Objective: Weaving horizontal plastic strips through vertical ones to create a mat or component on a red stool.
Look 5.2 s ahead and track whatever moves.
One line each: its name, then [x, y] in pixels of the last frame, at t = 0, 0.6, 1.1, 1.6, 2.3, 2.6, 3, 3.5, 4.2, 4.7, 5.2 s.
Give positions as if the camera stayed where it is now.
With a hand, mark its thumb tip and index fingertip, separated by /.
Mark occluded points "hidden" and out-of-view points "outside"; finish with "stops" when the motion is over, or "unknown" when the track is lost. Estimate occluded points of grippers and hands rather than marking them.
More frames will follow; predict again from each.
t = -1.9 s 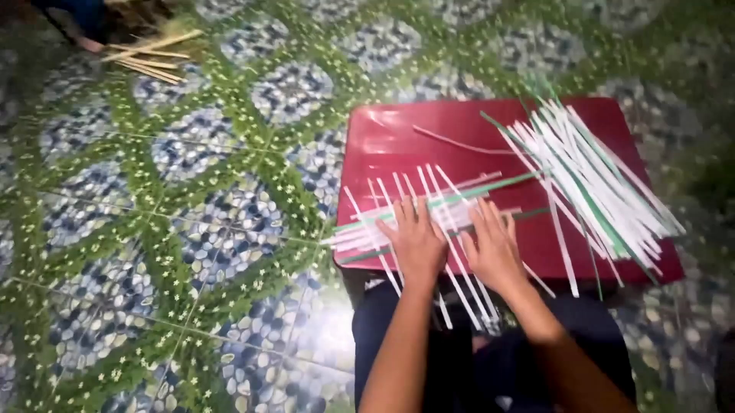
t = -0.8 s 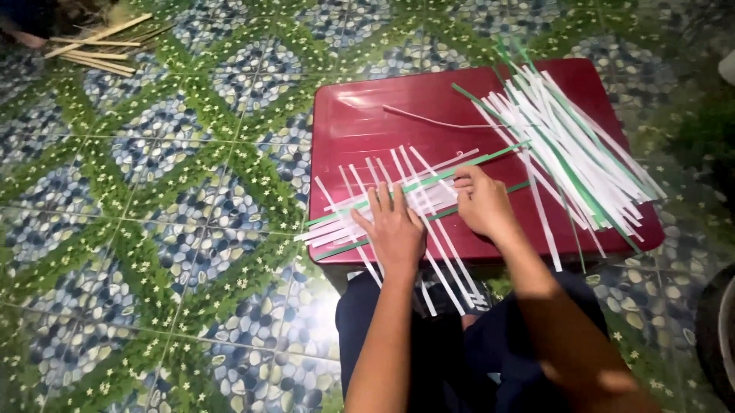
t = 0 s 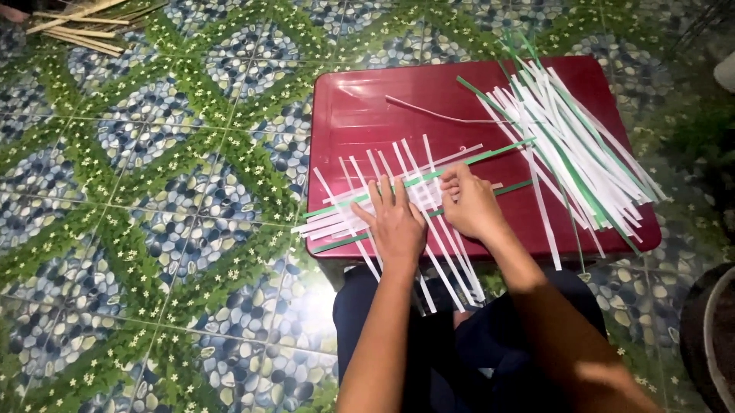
long white plastic strip: [450, 220] [455, 223] [454, 220] [454, 220] [450, 225] [448, 223] [453, 222] [454, 223] [461, 226] stops
left hand: [409, 205]/[399, 179] [406, 210]/[397, 181] [405, 209]/[398, 181] [406, 210]/[398, 180] [406, 212]/[398, 180] [402, 205]/[399, 184] [412, 187]/[405, 152] [416, 196]/[395, 162] [420, 193]/[419, 164] [423, 198]/[411, 165] [424, 200]/[406, 166]
right hand: [448, 198]/[445, 181] [420, 215]/[416, 200] [448, 201]/[444, 172] [450, 214]/[437, 166] [448, 213]/[425, 163] [447, 213]/[423, 162] [450, 211]/[423, 160] [426, 207]/[408, 154] [438, 230]/[430, 170] [436, 232]/[432, 177] [446, 230]/[442, 165]

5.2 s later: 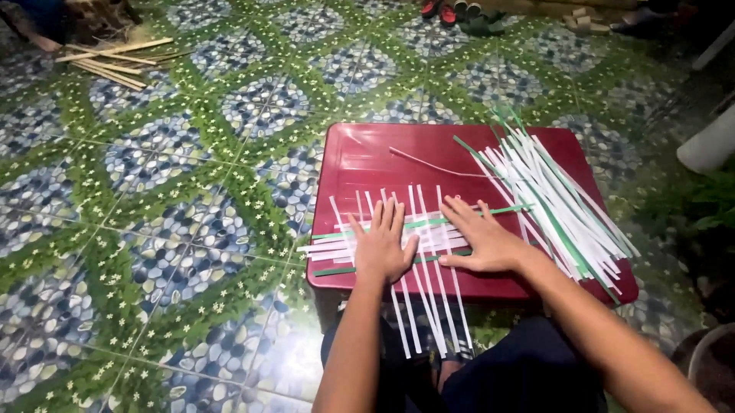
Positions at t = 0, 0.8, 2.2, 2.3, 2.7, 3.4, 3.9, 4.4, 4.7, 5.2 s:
left hand: [418, 237]/[403, 206] [416, 237]/[412, 210] [415, 237]/[411, 210] [416, 236]/[412, 210] [414, 236]/[411, 210] [414, 236]/[411, 209] [414, 237]/[410, 210] [419, 243]/[418, 215] stops
right hand: [437, 265]/[436, 206] [448, 259]/[436, 213] [437, 262]/[425, 221] [439, 262]/[426, 221] [439, 263]/[426, 222] [445, 255]/[432, 208] [478, 210]/[475, 175] [501, 201]/[500, 185] [472, 186]/[472, 168] [466, 175]/[465, 172]

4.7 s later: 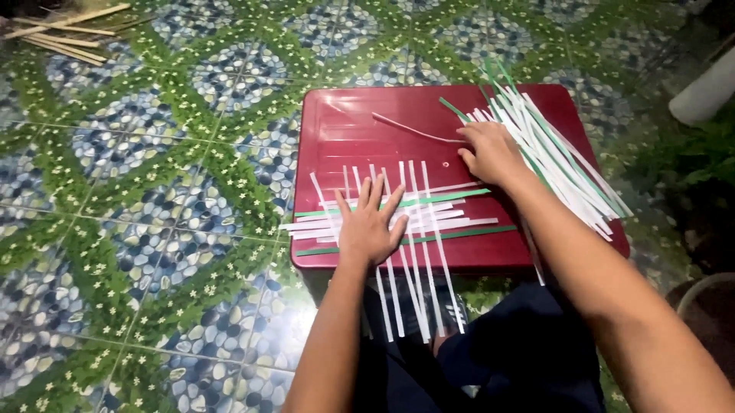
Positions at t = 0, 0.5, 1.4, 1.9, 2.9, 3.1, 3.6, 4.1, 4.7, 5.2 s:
bent white plastic strip: [440, 139] [451, 138] [498, 171] [495, 171] [490, 180] [485, 182] [491, 182] [490, 182] [500, 185] [501, 184]
right hand: [460, 151]/[459, 132] [453, 140]/[452, 137] [494, 167]/[487, 168] [488, 172]/[477, 172] [481, 180]/[469, 180] [477, 179]/[466, 178] [482, 182]/[470, 180] [455, 183]/[450, 179] [464, 172]/[452, 171] [462, 174]/[451, 174]

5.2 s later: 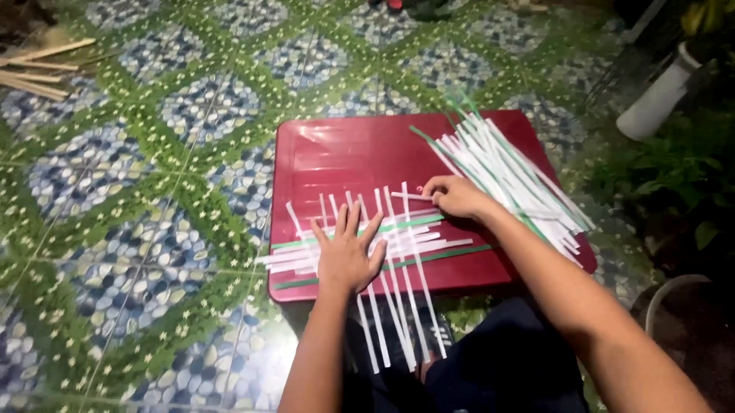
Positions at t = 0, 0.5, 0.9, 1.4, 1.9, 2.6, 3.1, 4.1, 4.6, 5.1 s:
bent white plastic strip: [473, 205] [465, 206] [455, 205] [449, 207] [435, 207] [430, 210] [428, 203] stops
long white plastic strip: [420, 267] [420, 267] [420, 267] [430, 266] [441, 242] [445, 228] [447, 229] [453, 236] [494, 249] [550, 264]
left hand: [385, 242]/[382, 214] [383, 242]/[381, 215] [383, 242]/[379, 213] [383, 241]/[360, 206] stops
right hand: [436, 197]/[425, 198] [427, 200]/[418, 196] [417, 201]/[412, 199] [409, 203]/[404, 201] [403, 208]/[399, 206] [401, 206]/[396, 209] [404, 213]/[397, 200] [458, 238]/[455, 235] [506, 251]/[496, 245] [570, 273]/[557, 268]

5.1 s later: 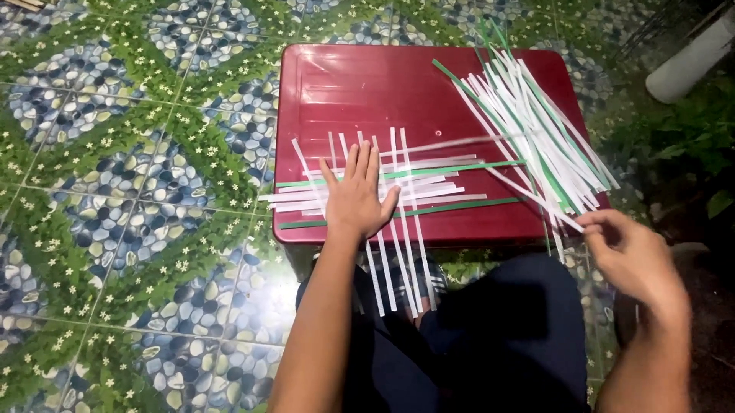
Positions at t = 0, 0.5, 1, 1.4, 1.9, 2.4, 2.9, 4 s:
long white plastic strip: [568, 221] [605, 228] [549, 176] [426, 133] [421, 130] [409, 132] [407, 132] [398, 129]
right hand: [591, 230]/[577, 225] [618, 238]/[605, 224] [545, 173]/[543, 175] [426, 149]/[423, 135] [424, 148]/[419, 144] [413, 149]/[407, 146] [411, 147]/[405, 145] [398, 146]/[403, 154]

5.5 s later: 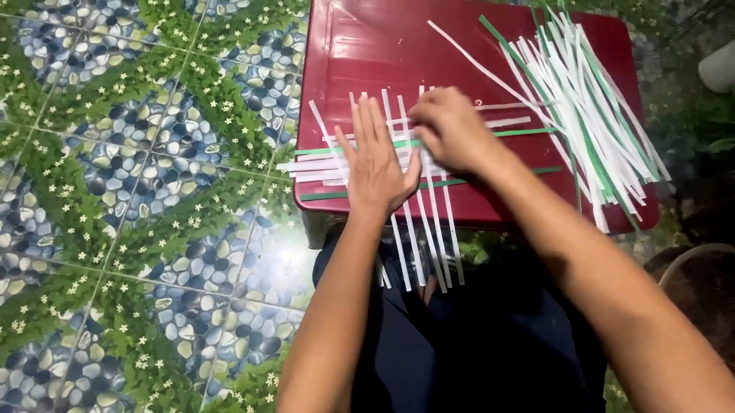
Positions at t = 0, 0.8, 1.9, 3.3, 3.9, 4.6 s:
bent white plastic strip: [471, 109] [469, 113] [451, 135] [443, 123] [446, 120] [433, 112]
left hand: [415, 152]/[373, 102] [401, 142]/[368, 110] [407, 149]/[355, 99] [395, 157]/[328, 100] [393, 156]/[330, 96] [396, 155]/[316, 100]
right hand: [417, 130]/[411, 119] [409, 122]/[406, 119] [403, 126]/[394, 94] [376, 124]/[379, 127] [370, 121]/[369, 124] [364, 125]/[361, 127]

